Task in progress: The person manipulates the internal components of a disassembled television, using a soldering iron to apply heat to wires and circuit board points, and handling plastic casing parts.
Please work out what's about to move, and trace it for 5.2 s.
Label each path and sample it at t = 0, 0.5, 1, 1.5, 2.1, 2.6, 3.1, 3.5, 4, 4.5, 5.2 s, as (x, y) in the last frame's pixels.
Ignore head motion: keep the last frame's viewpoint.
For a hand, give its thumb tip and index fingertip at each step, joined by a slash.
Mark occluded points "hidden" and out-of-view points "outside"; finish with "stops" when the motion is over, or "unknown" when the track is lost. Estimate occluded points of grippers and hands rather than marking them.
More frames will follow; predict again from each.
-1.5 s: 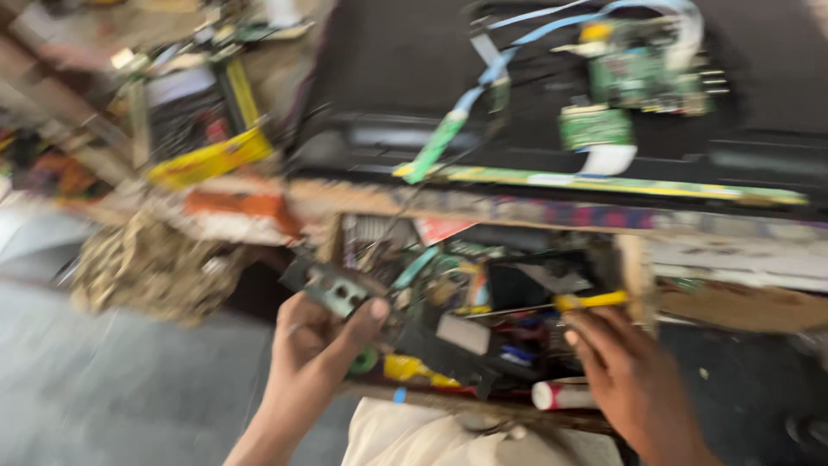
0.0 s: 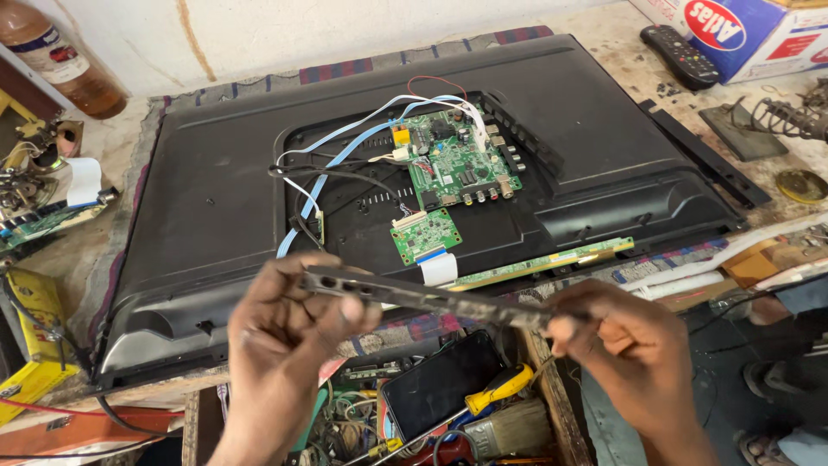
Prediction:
black plastic strip with port holes: (437, 300) (435, 298) (537, 362) (611, 245) (439, 208) (427, 206) (425, 208) (428, 209) (430, 207) (437, 202) (440, 189)
small teal lighter: hidden hidden hidden (790, 345) (578, 209) hidden hidden hidden hidden hidden hidden
left hand: (349, 307)/(336, 267) (446, 245)/(438, 198) (537, 422)/(551, 403) (413, 299)/(413, 252) (354, 234)/(357, 210) (335, 239)/(340, 206) (338, 242)/(347, 192) (400, 223)/(420, 189) (402, 221)/(422, 190) (405, 216)/(429, 185) (408, 205)/(426, 178)
right hand: (559, 330)/(549, 320) (544, 311)/(534, 258) (588, 364)/(568, 290) (689, 278)/(681, 234) (529, 191)/(526, 172) (511, 190)/(508, 168) (505, 191)/(501, 170) (504, 192)/(498, 168) (507, 189)/(499, 170) (515, 185)/(508, 164) (532, 208)/(528, 176)

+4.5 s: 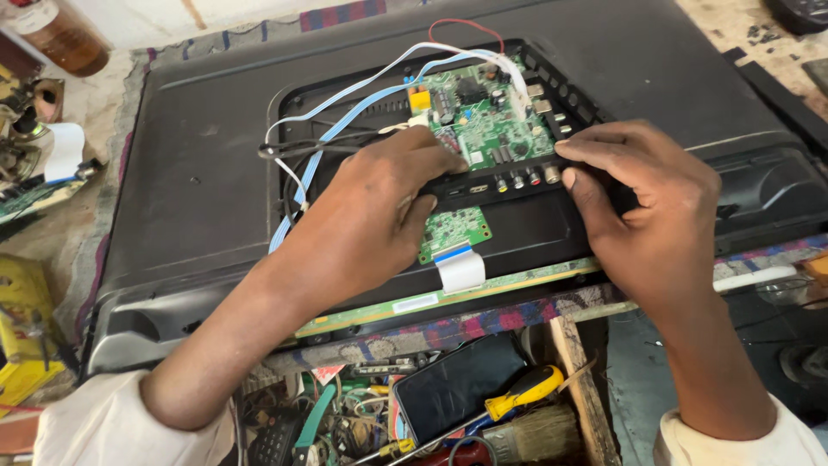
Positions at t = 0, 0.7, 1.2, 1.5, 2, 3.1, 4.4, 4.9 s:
black plastic strip with port holes: (468, 189) (459, 187) (453, 193) (451, 194) (453, 188) (424, 199) stops
dusty black plastic bracket strip: (789, 109) (789, 109) (789, 109) (789, 109) (789, 109) outside (521, 296) (546, 316)
left hand: (427, 205)/(458, 166) (431, 191)/(454, 157) (423, 197)/(446, 165) (423, 197)/(447, 164) (432, 206)/(438, 157) (413, 313)/(423, 284) (599, 359)/(600, 343) (624, 359)/(622, 351)
right hand: (571, 166)/(566, 139) (587, 192)/(587, 151) (596, 201)/(590, 155) (592, 214)/(582, 158) (685, 233)/(688, 198) outside (660, 389)/(631, 390) (696, 414)/(672, 434)

